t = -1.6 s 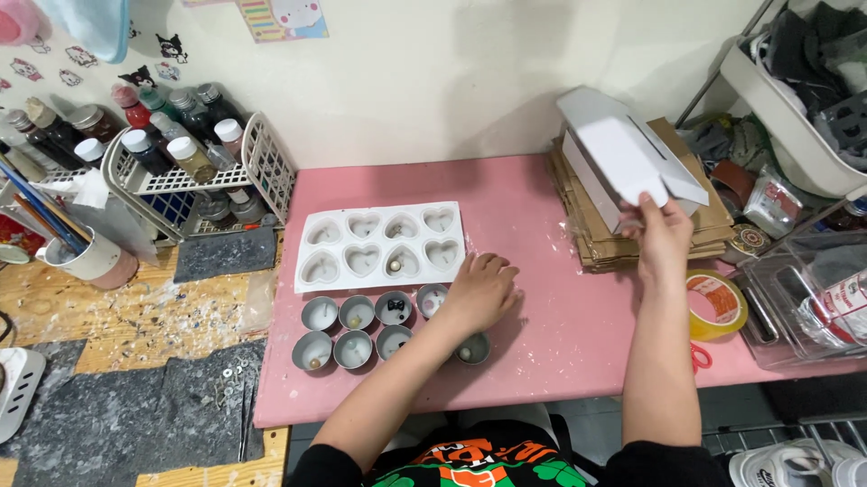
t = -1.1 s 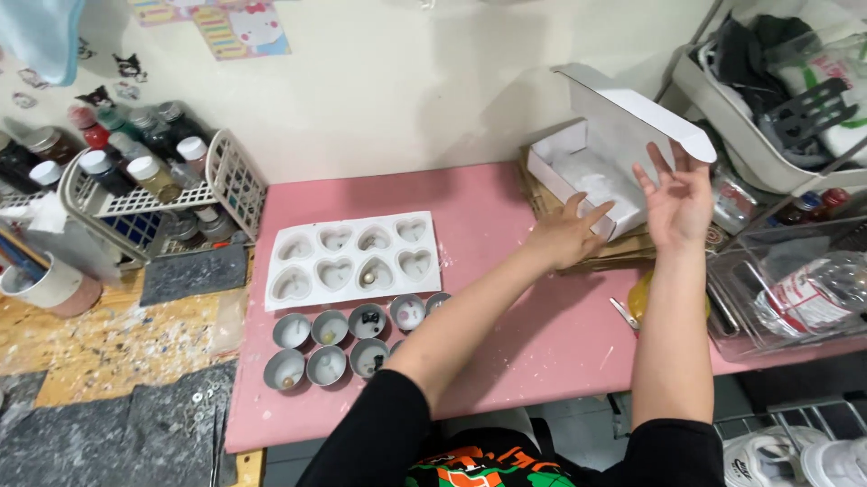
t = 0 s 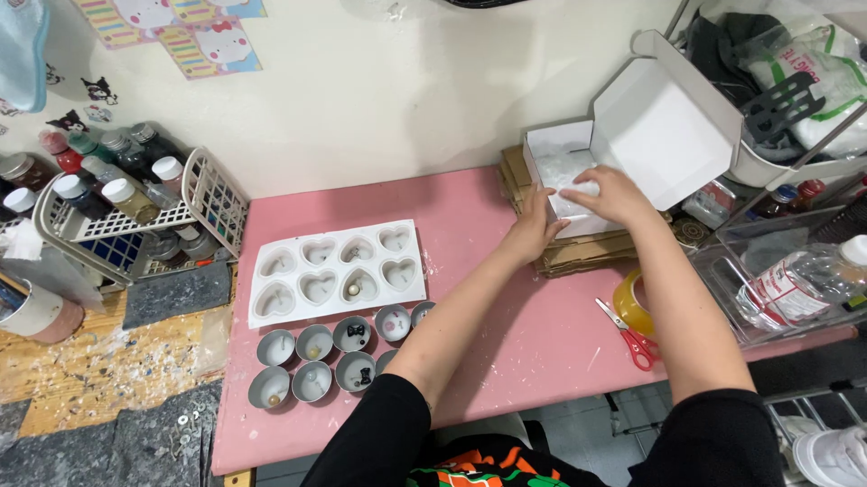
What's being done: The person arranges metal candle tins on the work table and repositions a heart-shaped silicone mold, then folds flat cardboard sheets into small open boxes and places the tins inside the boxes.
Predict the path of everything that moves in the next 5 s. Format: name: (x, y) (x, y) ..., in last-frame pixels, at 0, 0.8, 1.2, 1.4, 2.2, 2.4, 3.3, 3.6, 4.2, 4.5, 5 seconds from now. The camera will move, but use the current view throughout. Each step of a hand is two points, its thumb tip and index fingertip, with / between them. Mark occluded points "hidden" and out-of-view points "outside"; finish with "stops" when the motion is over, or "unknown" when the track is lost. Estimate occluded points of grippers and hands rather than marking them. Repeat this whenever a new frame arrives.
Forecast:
white mailer box: (585, 173) (582, 177) (572, 178) (581, 176) (603, 172) (604, 175) (591, 171) (490, 184) (389, 209) (380, 203) (317, 228)
small brown cardboard box: (585, 235) (585, 235) (585, 235) (541, 216) (538, 188) (532, 195) (314, 185) (248, 225) (143, 253) (155, 255) (320, 264)
left hand: (567, 222)/(553, 192) (545, 223)/(542, 190) (542, 228)/(538, 203) (543, 227)/(521, 213) (510, 187)/(502, 191) (499, 189)/(494, 193) (320, 225)/(319, 203) (270, 263)/(268, 240) (213, 305)/(209, 277) (220, 304)/(219, 276) (324, 306)/(310, 272)
right hand: (567, 198)/(580, 182) (624, 206)/(645, 185) (556, 236)/(593, 193) (570, 223)/(604, 191) (604, 205)/(635, 190) (598, 208)/(627, 185) (632, 189)/(647, 191) (552, 195)/(563, 184) (415, 209)/(413, 192) (397, 215)/(397, 193) (458, 322)/(464, 226)

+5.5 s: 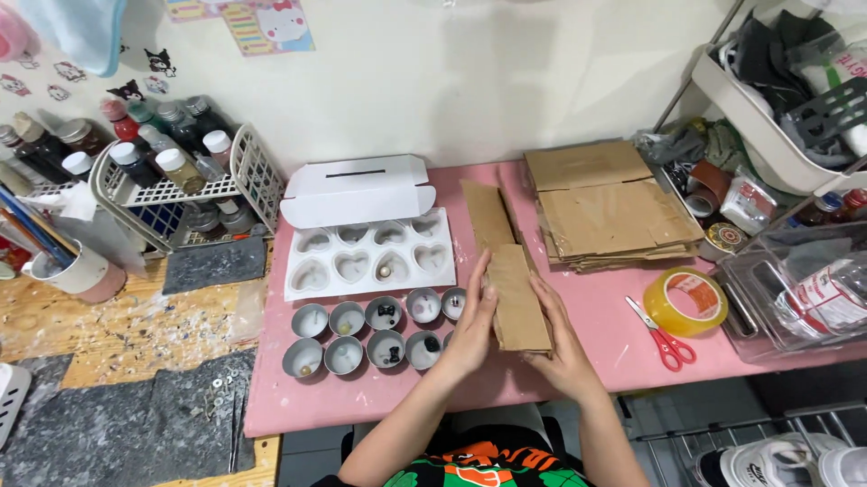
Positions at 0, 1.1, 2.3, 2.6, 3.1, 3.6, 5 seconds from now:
small brown cardboard box: (508, 271) (531, 273) (501, 262) (499, 270) (489, 267) (498, 274) (603, 284)
stack of flattened cardboard boxes: (607, 203) (607, 203) (609, 197) (619, 189) (669, 158) (695, 165) (704, 160)
left hand: (493, 291)/(484, 254) (525, 312)/(537, 310) (469, 316)/(484, 298) (459, 328)/(472, 313) (443, 331)/(454, 309) (455, 334)/(470, 318) (519, 305)/(524, 290)
right hand: (514, 355)/(532, 282) (558, 336)/(561, 291) (605, 223)/(619, 229) (603, 221)/(646, 221) (652, 207)/(719, 213) (674, 213)/(760, 227) (640, 334)/(713, 287)

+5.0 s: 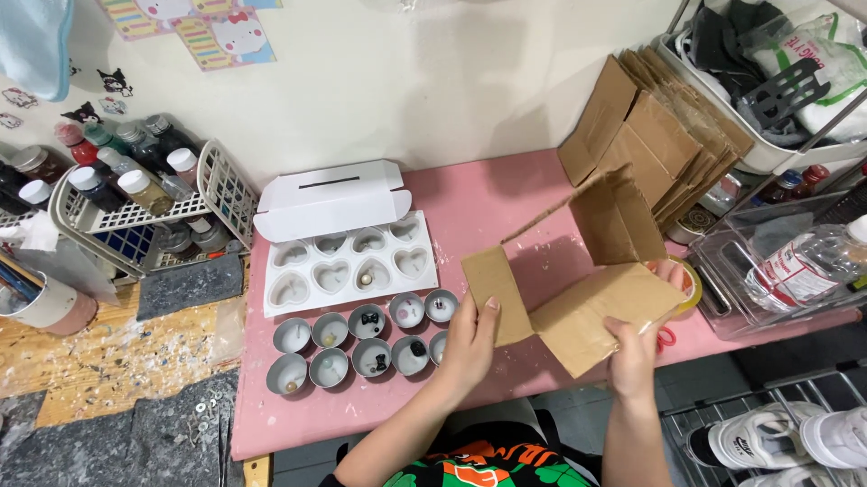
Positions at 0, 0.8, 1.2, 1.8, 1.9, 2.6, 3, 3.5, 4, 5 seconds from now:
small brown cardboard box: (572, 273) (594, 278) (591, 285) (553, 279) (551, 279) (564, 293) (552, 290) (553, 298) (579, 281) (569, 267)
left hand: (491, 301)/(495, 286) (556, 300)/(540, 240) (534, 278)/(522, 265) (554, 308)/(550, 301) (550, 304)/(542, 298) (564, 315)/(546, 274) (550, 304)/(493, 211) (526, 270)/(501, 229) (511, 260)/(486, 255) (504, 274)/(490, 244)
right hand: (611, 319)/(676, 267) (677, 261)/(655, 266) (684, 273)/(651, 274) (605, 278)/(606, 280) (600, 287)/(606, 284) (655, 337)/(654, 325) (609, 327)/(623, 310) (595, 315)/(605, 294) (669, 310)/(678, 301) (618, 271)/(633, 255)

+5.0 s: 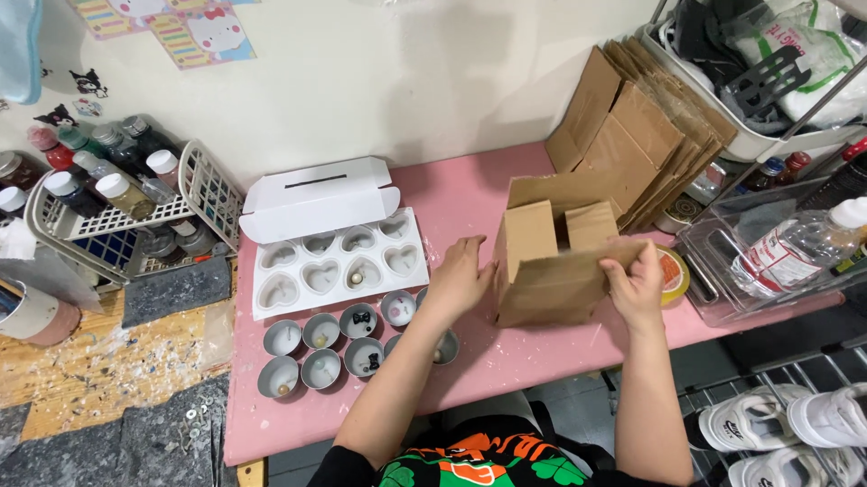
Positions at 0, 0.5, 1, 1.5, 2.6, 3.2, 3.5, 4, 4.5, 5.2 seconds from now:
small brown cardboard box: (558, 257) (565, 263) (575, 267) (562, 265) (552, 268) (519, 250) (523, 249) (520, 252) stops
left hand: (494, 266)/(480, 237) (512, 260)/(478, 240) (530, 248)/(499, 252) (507, 227)/(504, 249) (508, 226)/(493, 240) (487, 210)/(489, 203) (484, 227)/(493, 215) (483, 186)/(476, 161) (502, 243)/(501, 214) (503, 251)/(502, 234)
right hand: (606, 259)/(619, 244) (628, 251)/(634, 238) (661, 263)/(662, 253) (657, 269)/(655, 257) (642, 277)/(647, 263) (547, 242)/(560, 239) (558, 239)/(568, 232) (556, 241)/(566, 235) (551, 244)/(572, 244) (523, 252)/(517, 232)

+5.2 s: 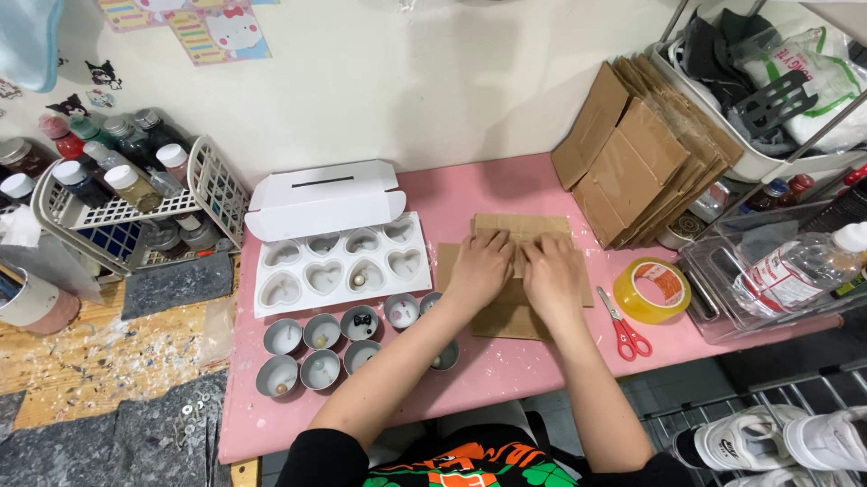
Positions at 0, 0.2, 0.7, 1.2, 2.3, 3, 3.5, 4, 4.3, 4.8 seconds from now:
small brown cardboard box: (520, 266) (519, 267) (518, 266) (520, 267) (520, 268) (529, 263) (530, 261) (544, 242) (552, 218) (537, 254)
left hand: (508, 261)/(508, 243) (507, 258)/(501, 252) (501, 261)/(496, 247) (519, 263)/(513, 251) (514, 266)/(508, 251) (524, 245)/(478, 209) (515, 240)/(479, 212) (507, 213)/(492, 187) (484, 220)/(482, 205) (451, 228)/(444, 204)
right hand: (528, 263)/(523, 243) (536, 257)/(533, 243) (542, 253)/(536, 247) (533, 251)/(526, 248) (549, 247)/(541, 247) (533, 246)/(575, 202) (548, 240)/(574, 208) (602, 244)/(592, 229) (592, 304)/(621, 260) (630, 320)/(649, 304)

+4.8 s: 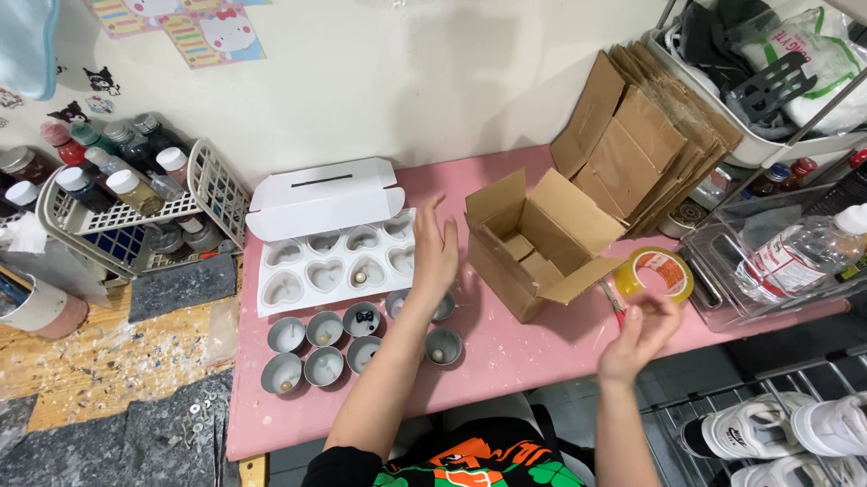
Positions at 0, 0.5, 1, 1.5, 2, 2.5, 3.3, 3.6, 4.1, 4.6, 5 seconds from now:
small brown cardboard box: (535, 243) (540, 248) (532, 250) (534, 261) (540, 257) (521, 257) (521, 257) (521, 257) (524, 248) (519, 247) (520, 240)
metal candle tin with pearl: (443, 346) (443, 346) (443, 346) (443, 346) (443, 346) (443, 346) (449, 346) (494, 323) (504, 256) (497, 249) (490, 247)
left hand: (449, 220)/(442, 196) (486, 274)/(493, 241) (505, 246)/(484, 200) (498, 237)/(490, 206) (513, 234)/(507, 195) (469, 247)/(471, 222) (417, 326)/(422, 306) (446, 291)/(425, 251) (470, 275)/(439, 238) (474, 272)/(459, 258) (467, 263)/(452, 246)
right hand: (630, 307)/(649, 291) (572, 282)/(590, 246) (563, 261)/(581, 248) (575, 264)/(578, 261) (588, 266)/(591, 261) (597, 262)/(614, 245) (444, 367)/(459, 322) (496, 355)/(497, 297) (512, 274)/(508, 243) (511, 256)/(513, 230) (460, 366)/(468, 339)

